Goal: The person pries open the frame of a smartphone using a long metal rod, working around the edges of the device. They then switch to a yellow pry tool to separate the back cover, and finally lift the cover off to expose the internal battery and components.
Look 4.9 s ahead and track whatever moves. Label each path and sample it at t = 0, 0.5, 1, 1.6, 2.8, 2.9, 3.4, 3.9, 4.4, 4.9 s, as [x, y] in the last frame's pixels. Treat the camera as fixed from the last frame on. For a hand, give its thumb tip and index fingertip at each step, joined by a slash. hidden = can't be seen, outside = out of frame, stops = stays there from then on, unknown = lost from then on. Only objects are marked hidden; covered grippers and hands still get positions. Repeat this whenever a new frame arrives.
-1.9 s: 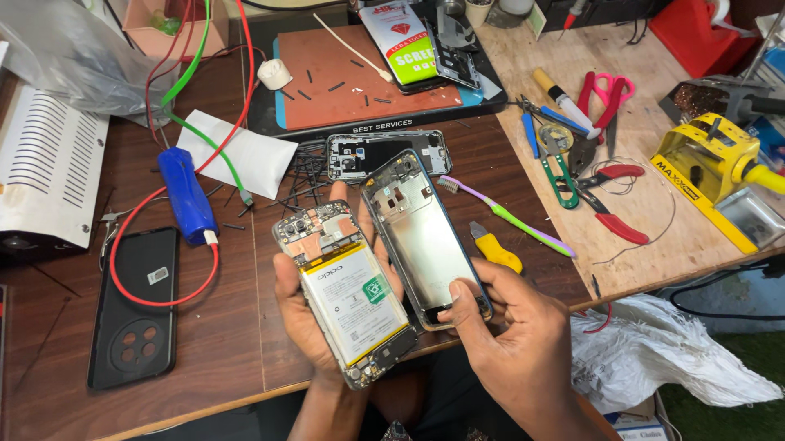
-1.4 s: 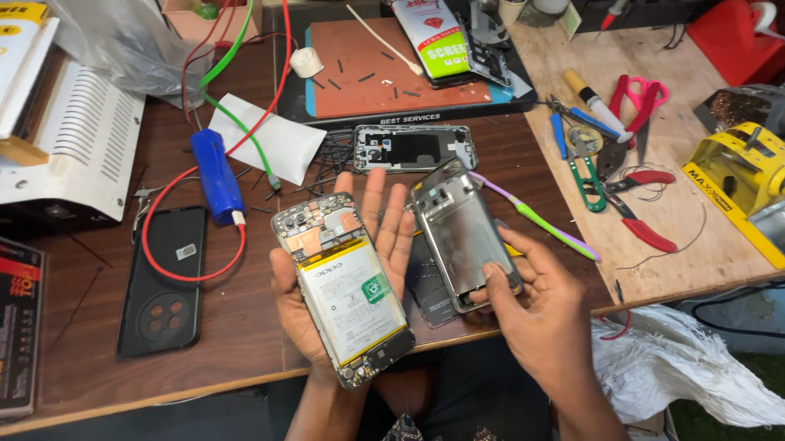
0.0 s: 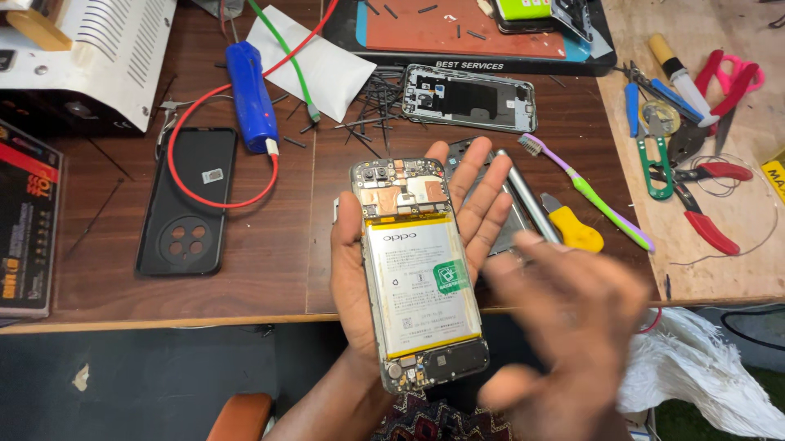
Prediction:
opened Oppo smartphone with exposed battery: [418, 274] [407, 264] [403, 261] [397, 226] [407, 215] stops
silver pen-shaped electric screwdriver: [534, 206] [534, 206] [534, 206] [534, 206] [542, 205] [564, 178] [635, 243] [618, 292] [620, 310] [623, 316]
left hand: [338, 188]/[442, 144] [325, 185]/[429, 135] [318, 179]/[423, 127] [303, 180]/[405, 131] [332, 175]/[415, 137] [333, 176]/[415, 139] [339, 175]/[420, 141] [336, 178]/[415, 146] stops
right hand: [490, 370]/[508, 261] [431, 421]/[431, 343] [450, 371]/[474, 333] [504, 306]/[516, 298] [558, 240]/[568, 216] [575, 227]/[596, 194] [598, 254]/[613, 235] [534, 294]/[581, 279] [527, 302]/[576, 286] [529, 308]/[577, 292]

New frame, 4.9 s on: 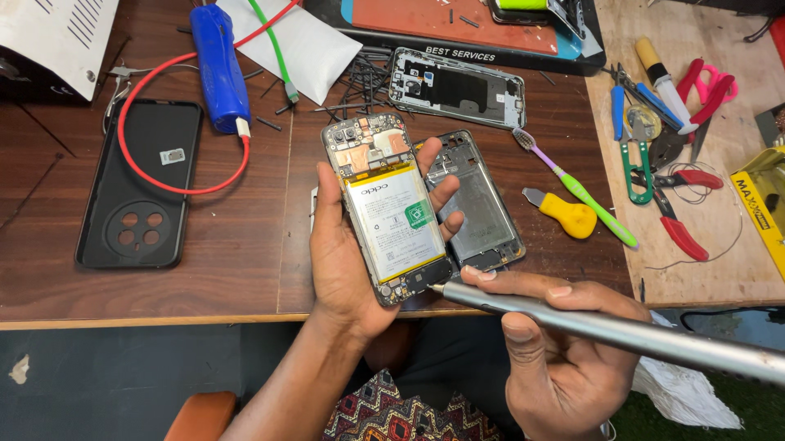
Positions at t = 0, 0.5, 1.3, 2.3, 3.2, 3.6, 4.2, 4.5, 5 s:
opened Oppo smartphone with exposed battery: [386, 209] [381, 202] [397, 183] stops
silver pen-shaped electric screwdriver: [613, 330] [600, 351] [641, 287] [658, 272] [633, 321] [615, 318] [625, 305] [628, 303] [648, 273]
left hand: [313, 166]/[398, 134] [307, 167]/[394, 129] [319, 139]/[429, 112] [318, 146]/[428, 114] [325, 146]/[437, 117] [328, 144]/[434, 115] [326, 144]/[428, 113] stops
right hand: [512, 313]/[561, 298] [490, 312]/[541, 298] [526, 271]/[574, 255] [577, 246]/[634, 243] [529, 304]/[577, 281] [501, 296]/[547, 275] [517, 285]/[558, 274] [525, 284]/[570, 274] [572, 257]/[617, 253]

